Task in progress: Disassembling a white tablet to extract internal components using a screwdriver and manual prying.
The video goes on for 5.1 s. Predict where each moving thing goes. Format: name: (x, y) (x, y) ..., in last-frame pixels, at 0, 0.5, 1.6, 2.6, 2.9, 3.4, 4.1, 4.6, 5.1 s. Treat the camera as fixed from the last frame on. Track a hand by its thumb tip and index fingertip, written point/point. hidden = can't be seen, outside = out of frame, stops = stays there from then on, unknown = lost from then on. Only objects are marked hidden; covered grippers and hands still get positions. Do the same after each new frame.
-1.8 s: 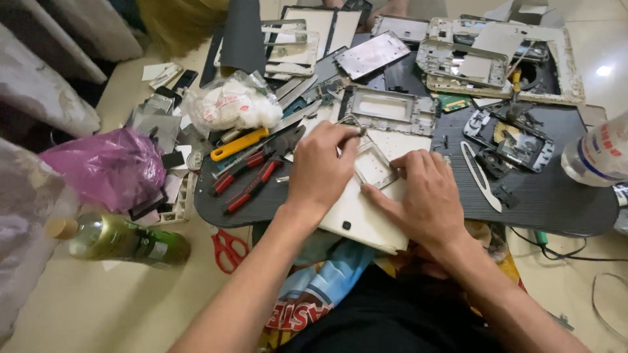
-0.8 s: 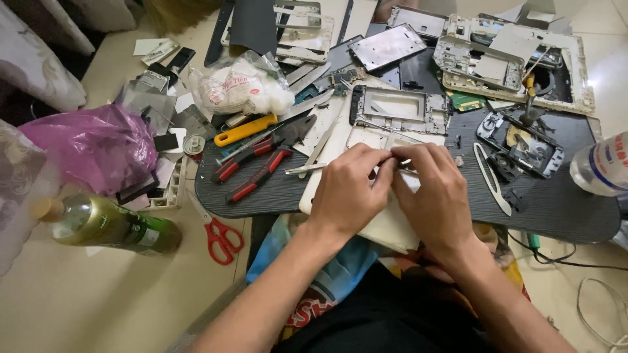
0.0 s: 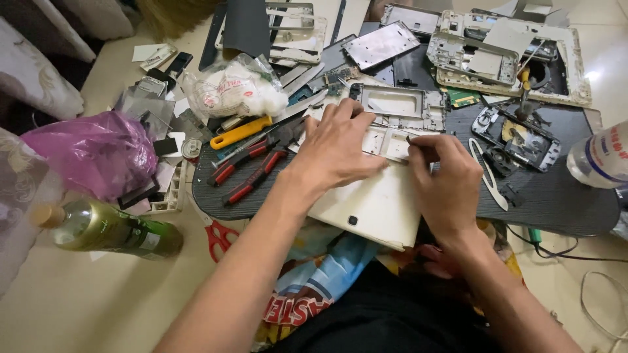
thin silver metal phone frame: (385, 143) (391, 149) (379, 166) stops
small dark piece of sandpaper: (410, 141) (429, 132) (406, 157) (407, 157) hidden hidden hidden hidden hidden
left hand: (380, 157)/(371, 123) (385, 161)/(367, 135) (393, 174)/(369, 147) (389, 179)/(369, 145) stops
right hand: (413, 147)/(413, 143) (439, 133)/(434, 130) (395, 153)/(389, 148) (394, 152)/(390, 146) (393, 151)/(388, 146) (394, 148)/(390, 144) (391, 146)/(388, 142) (384, 151)/(382, 147) (387, 153)/(386, 147)

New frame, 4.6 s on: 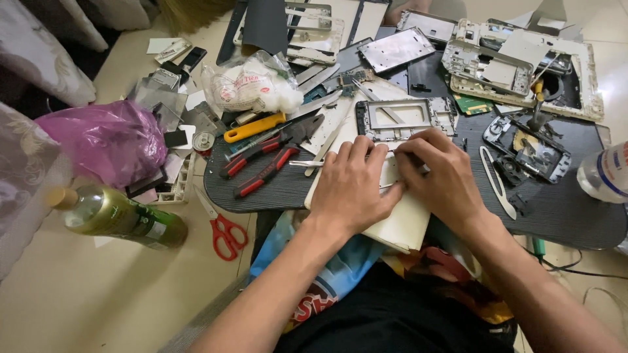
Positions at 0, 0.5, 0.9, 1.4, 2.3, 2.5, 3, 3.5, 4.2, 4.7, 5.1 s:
right hand: (398, 155)/(397, 150) (401, 157)/(400, 151) (397, 155)/(397, 152) (409, 145)/(406, 143) (429, 144)/(428, 141) (427, 145)/(425, 142) (404, 160)/(400, 156) (411, 159)/(406, 156) (405, 158)/(402, 155) (415, 160)/(413, 154) (412, 161)/(410, 155)

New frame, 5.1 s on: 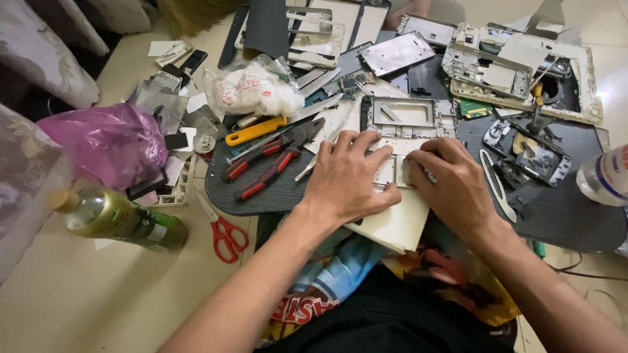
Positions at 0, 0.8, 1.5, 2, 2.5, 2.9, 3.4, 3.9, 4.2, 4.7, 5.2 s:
small dark piece of sandpaper: hidden hidden hidden (407, 145) (408, 149) (408, 151) (409, 155) (396, 152) (397, 153) (397, 153) (413, 154)

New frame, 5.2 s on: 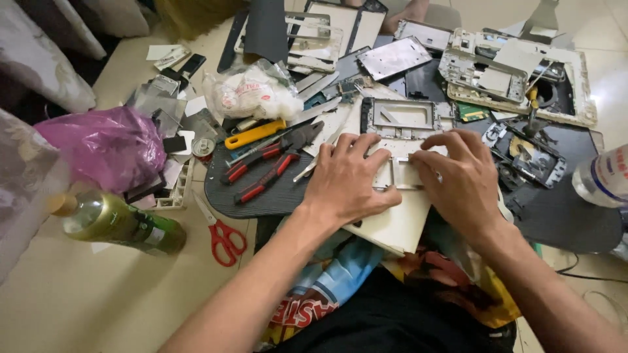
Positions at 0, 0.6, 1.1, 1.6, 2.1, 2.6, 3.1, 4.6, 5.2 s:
small dark piece of sandpaper: (411, 157) (416, 158) (402, 160) (411, 159) (432, 142) (414, 152) (396, 147) hidden hidden
left hand: (397, 184)/(386, 159) (400, 183)/(387, 158) (406, 185)/(388, 160) (404, 185)/(388, 159) (397, 184)/(390, 156) (420, 168)/(416, 153) (397, 153)/(398, 156) (395, 145)/(396, 154) (390, 147)/(390, 154)
right hand: (421, 158)/(417, 157) (429, 162)/(425, 159) (410, 157)/(406, 159) (419, 155)/(415, 156) (441, 143)/(435, 141) (423, 162)/(425, 151) (403, 188)/(434, 142) (401, 191)/(422, 166) (401, 193)/(423, 170)

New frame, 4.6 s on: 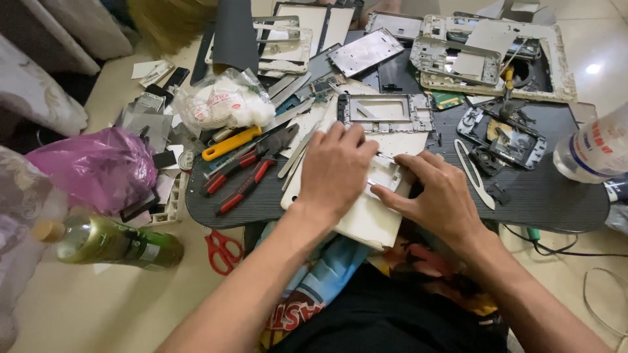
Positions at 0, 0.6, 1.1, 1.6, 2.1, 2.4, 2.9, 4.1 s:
thin silver metal phone frame: (373, 169) (376, 170) (376, 170) (375, 170) (374, 169) (379, 170) (391, 170) (377, 161)
left hand: (367, 142)/(371, 151) (362, 145)/(365, 151) (364, 151)/(371, 154) (365, 150)/(370, 154) (370, 157)/(363, 149) (390, 185)/(368, 152) (379, 160)/(380, 156) (370, 150)/(363, 146)

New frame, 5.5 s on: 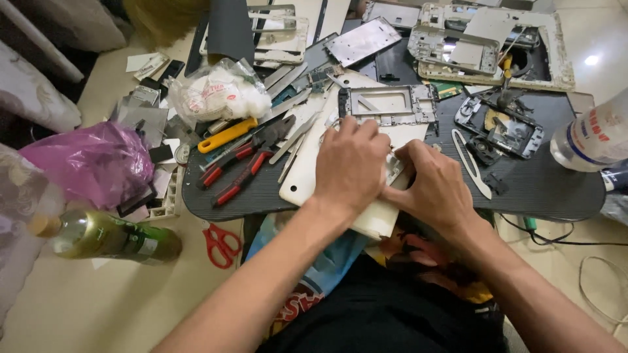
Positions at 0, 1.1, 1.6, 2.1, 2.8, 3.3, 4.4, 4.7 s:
thin silver metal phone frame: (373, 157) (372, 157) (371, 153) (374, 158) (374, 161) (374, 158) (377, 144) (380, 141)
small dark piece of sandpaper: hidden (371, 136) hidden hidden hidden hidden hidden (307, 140)
left hand: (381, 144)/(382, 146) (365, 135)/(365, 134) (352, 151)/(355, 152) (360, 147)/(363, 148) (359, 145)/(365, 143) (355, 149)/(362, 148) (324, 136)/(321, 138) (279, 149)/(280, 147)
right hand: (372, 186)/(398, 155) (369, 182)/(399, 157) (371, 180)/(401, 155) (370, 187)/(399, 156) (368, 186)/(397, 159) (371, 185)/(399, 157) (376, 173)/(412, 150) (380, 167)/(418, 147)

